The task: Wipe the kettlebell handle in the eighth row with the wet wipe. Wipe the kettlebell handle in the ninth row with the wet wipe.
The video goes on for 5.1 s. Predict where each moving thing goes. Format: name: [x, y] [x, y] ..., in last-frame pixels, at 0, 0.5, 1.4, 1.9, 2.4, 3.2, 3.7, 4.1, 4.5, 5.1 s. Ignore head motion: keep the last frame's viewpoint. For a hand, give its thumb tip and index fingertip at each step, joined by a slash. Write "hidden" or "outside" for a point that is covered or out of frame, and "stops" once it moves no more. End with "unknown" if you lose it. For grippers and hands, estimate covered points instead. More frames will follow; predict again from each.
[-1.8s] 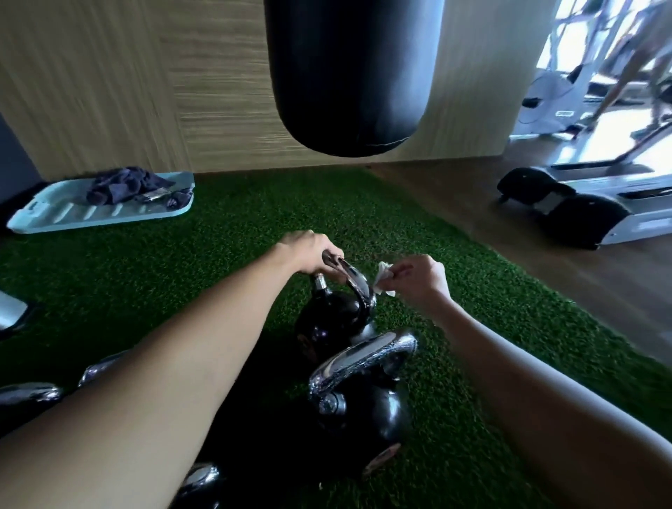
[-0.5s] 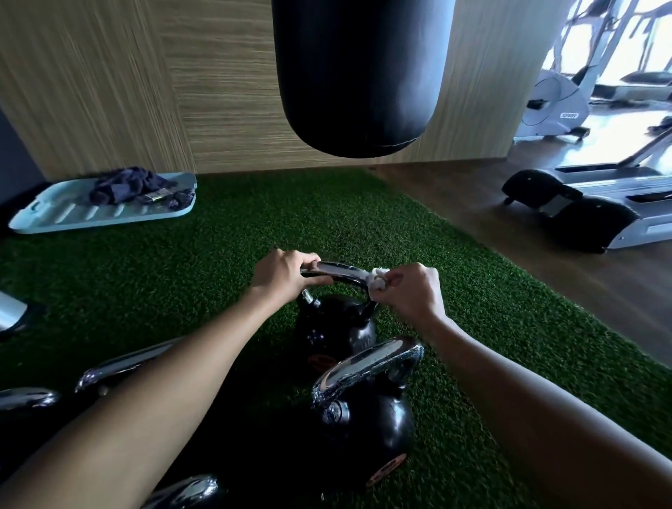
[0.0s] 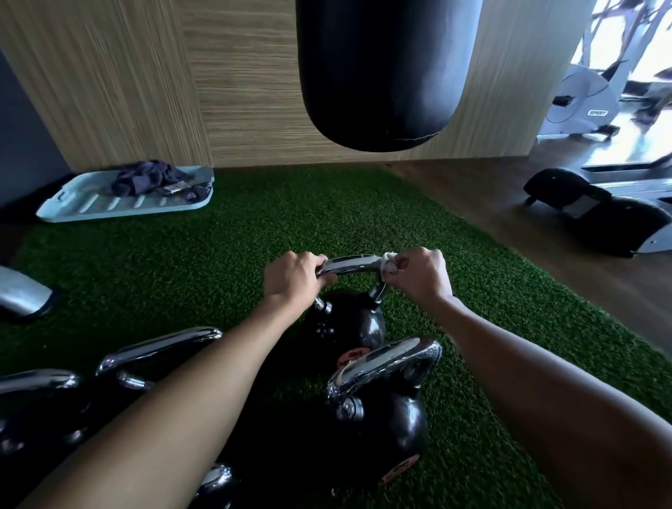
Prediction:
white wet wipe: [390, 262] [409, 307] [421, 348] [425, 360] [429, 375] [450, 348] [399, 341] [391, 341] [427, 346] [385, 359]
black kettlebell with chrome handle: [346, 313] [322, 343] outside stops
black kettlebell with chrome handle: [378, 411] [378, 411] [384, 419] [389, 435] [387, 447] [403, 436] [405, 450] [394, 434] [398, 432] [403, 438]
left hand: [338, 271]/[324, 251] [342, 285]/[335, 268] [385, 385]/[379, 357] [367, 410]/[361, 359] [344, 431]/[344, 376] [387, 386]/[376, 344] [407, 359]/[397, 345] [399, 354]/[390, 320] [418, 352]/[424, 330] [380, 377]/[373, 342]
right hand: [384, 268]/[392, 272] [411, 319]/[407, 297] [413, 358]/[408, 342] [420, 367]/[416, 344] [423, 395]/[422, 368] [439, 373]/[454, 343] [402, 353]/[419, 317] [411, 360]/[399, 329] [427, 364]/[419, 344] [447, 368]/[437, 333]

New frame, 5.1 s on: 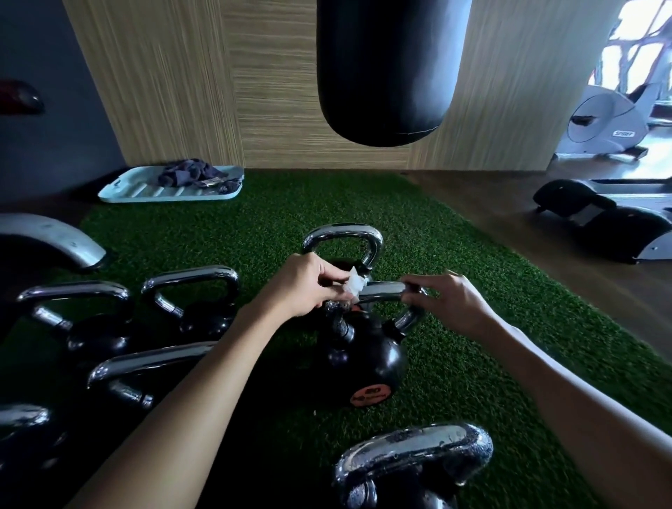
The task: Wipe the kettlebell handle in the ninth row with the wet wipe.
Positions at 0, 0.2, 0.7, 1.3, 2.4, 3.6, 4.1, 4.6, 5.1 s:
white wet wipe: [355, 283] [327, 295] [318, 323] [370, 258] [376, 274] [393, 316] [382, 303] [338, 305] [346, 277]
black kettlebell with chrome handle: [364, 343] [361, 342] [365, 342] [358, 344] [355, 327] [353, 336] [353, 345] [356, 341] [359, 328]
left hand: [349, 294]/[348, 272] [328, 303]/[324, 283] [325, 326]/[324, 313] [371, 272]/[370, 244] [354, 273]/[354, 255] [352, 286]/[350, 265] [379, 296]/[378, 301] [342, 309]/[334, 296] [354, 284]/[346, 261]
right hand: [405, 295]/[402, 274] [400, 294]/[397, 273] [402, 295]/[399, 274] [385, 266]/[373, 258] [376, 277]/[375, 267] [383, 314]/[403, 318] [376, 313]/[398, 291] [382, 296]/[382, 258] [381, 272]/[381, 256]

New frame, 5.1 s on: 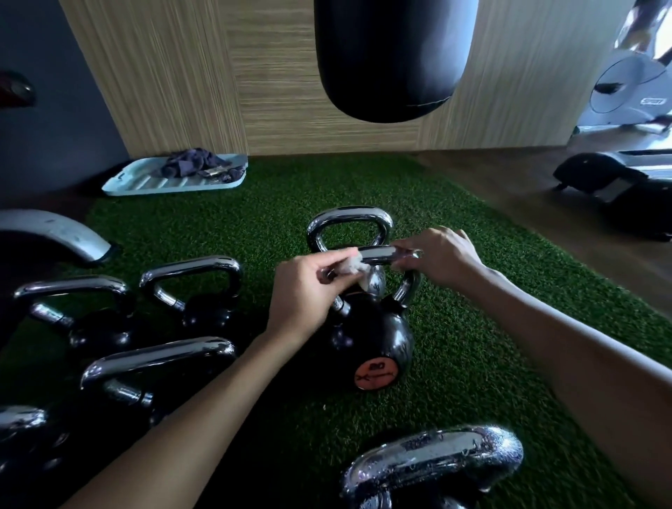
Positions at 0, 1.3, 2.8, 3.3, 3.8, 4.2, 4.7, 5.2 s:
white wet wipe: [352, 265] [327, 289] [393, 249] [393, 257] [388, 272] [413, 273] [398, 275] [315, 294]
black kettlebell with chrome handle: [369, 320] [366, 314] [366, 332] [367, 326] [362, 325] [365, 328] [358, 331] [337, 343]
left hand: [361, 273]/[351, 247] [337, 284]/[320, 282] [335, 305]/[334, 256] [328, 291]/[337, 254] [333, 256]/[354, 241] [387, 263]/[342, 243] [353, 277]/[320, 249] [298, 317]/[282, 275]
right hand: [391, 258]/[391, 241] [385, 255]/[391, 238] [393, 259]/[395, 244] [400, 260]/[399, 249] [385, 287]/[392, 265] [409, 278]/[420, 262] [392, 278]/[401, 265] [308, 306]/[310, 287]

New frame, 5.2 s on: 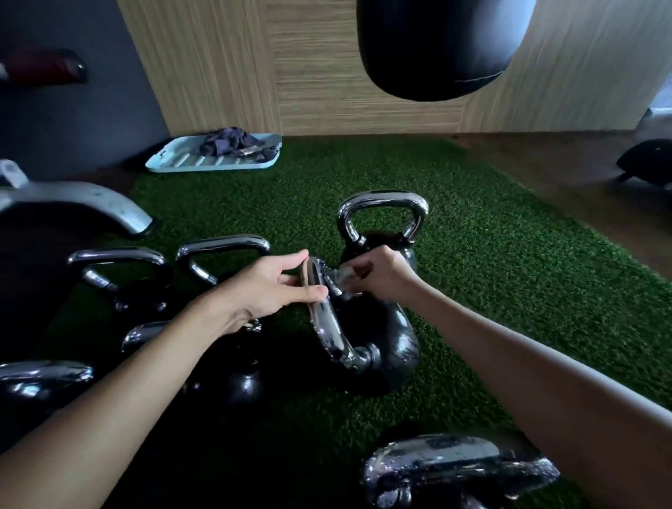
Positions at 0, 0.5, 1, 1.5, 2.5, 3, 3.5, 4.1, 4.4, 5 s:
white wet wipe: [344, 277] [319, 265] [329, 287] [346, 351] [346, 345] [332, 336] [319, 297] [315, 281] [323, 280] [434, 280]
black kettlebell with chrome handle: [364, 329] [356, 329] [359, 329] [351, 330] [354, 331] [355, 332] [358, 331] [356, 330] [356, 329] [389, 317]
left hand: [327, 300]/[312, 256] [313, 304]/[300, 257] [317, 296]/[307, 253] [308, 291]/[299, 251] [308, 293]/[299, 252] [306, 296]/[298, 252] [311, 298]/[301, 251] [307, 300]/[299, 251] [309, 295]/[300, 249] [414, 263]/[401, 243]
right hand: [337, 289]/[340, 270] [315, 276]/[314, 263] [327, 304]/[321, 280] [344, 361]/[336, 338] [343, 344]/[335, 340] [339, 345]/[322, 329] [316, 311]/[315, 294] [308, 284]/[316, 275] [313, 284]/[326, 275] [425, 286]/[437, 266]

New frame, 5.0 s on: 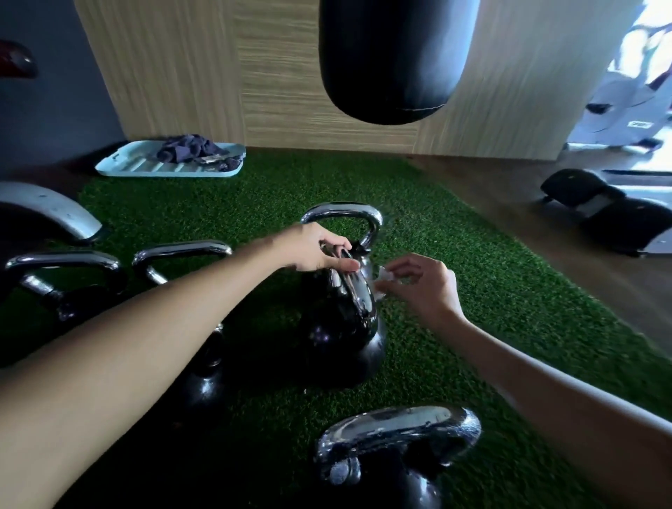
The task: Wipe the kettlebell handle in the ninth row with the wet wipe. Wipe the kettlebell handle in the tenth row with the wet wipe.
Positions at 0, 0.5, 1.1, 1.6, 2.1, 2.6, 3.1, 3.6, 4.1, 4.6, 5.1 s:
white wet wipe: [382, 281] [385, 298] [386, 308] [414, 290] [417, 288] [446, 378] [433, 418] [458, 418] [448, 430] [437, 443] [518, 442]
black kettlebell with chrome handle: [391, 467] [391, 467] [391, 467] [391, 467] [391, 467] [391, 467] [410, 500] [407, 501] [390, 508] [378, 508] [409, 508]
left hand: [364, 266]/[355, 249] [347, 273]/[357, 245] [342, 264]/[354, 242] [330, 270]/[324, 245] [314, 281]/[329, 243] [374, 407]/[392, 388] [399, 436]/[401, 409] [427, 474]/[418, 409] [360, 472]/[365, 405] [339, 477]/[354, 413] [410, 453]/[416, 393]
right hand: [375, 287]/[385, 269] [365, 311]/[382, 285] [359, 326]/[378, 295] [394, 297]/[412, 273] [406, 294]/[421, 269] [440, 388]/[460, 355] [448, 429]/[428, 387] [460, 434]/[455, 400] [452, 452]/[447, 407] [427, 472]/[432, 436] [508, 452]/[514, 436]

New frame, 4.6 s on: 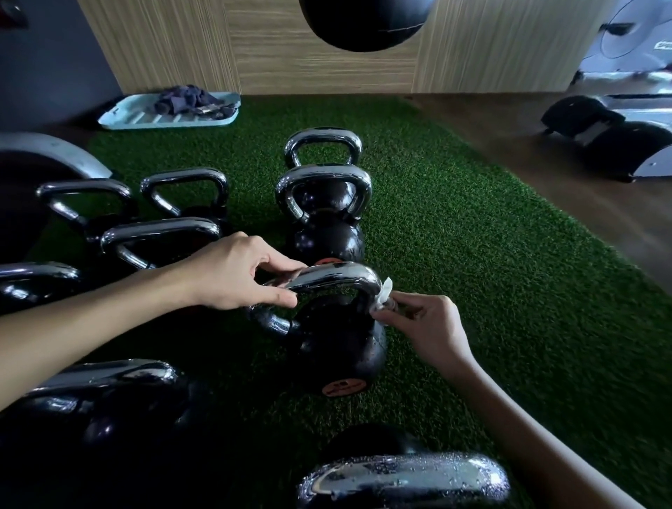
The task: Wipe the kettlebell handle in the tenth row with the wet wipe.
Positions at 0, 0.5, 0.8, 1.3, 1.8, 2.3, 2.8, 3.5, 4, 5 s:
white wet wipe: [384, 297] [439, 283] [391, 249] [340, 242] [376, 254] [360, 259] [337, 274] [267, 295] [352, 255] [375, 241]
black kettlebell with chrome handle: [331, 329] [353, 327] [355, 328] [350, 328] [361, 323] [367, 319] [374, 317] [349, 328] [351, 334] [349, 312]
left hand: [299, 302]/[314, 267] [353, 289]/[363, 255] [388, 296]/[383, 235] [344, 262]/[339, 228] [384, 263]/[388, 242] [367, 266]/[371, 237] [345, 291]/[334, 256] [282, 316]/[266, 279] [349, 290]/[349, 223] [358, 251]/[366, 235]
right hand: [375, 315]/[381, 294] [430, 289]/[437, 281] [389, 267]/[406, 253] [376, 286]/[377, 244] [402, 282]/[402, 249] [417, 281]/[419, 250] [433, 285]/[435, 254] [376, 289]/[379, 251] [355, 268]/[348, 272] [365, 243]/[372, 218]

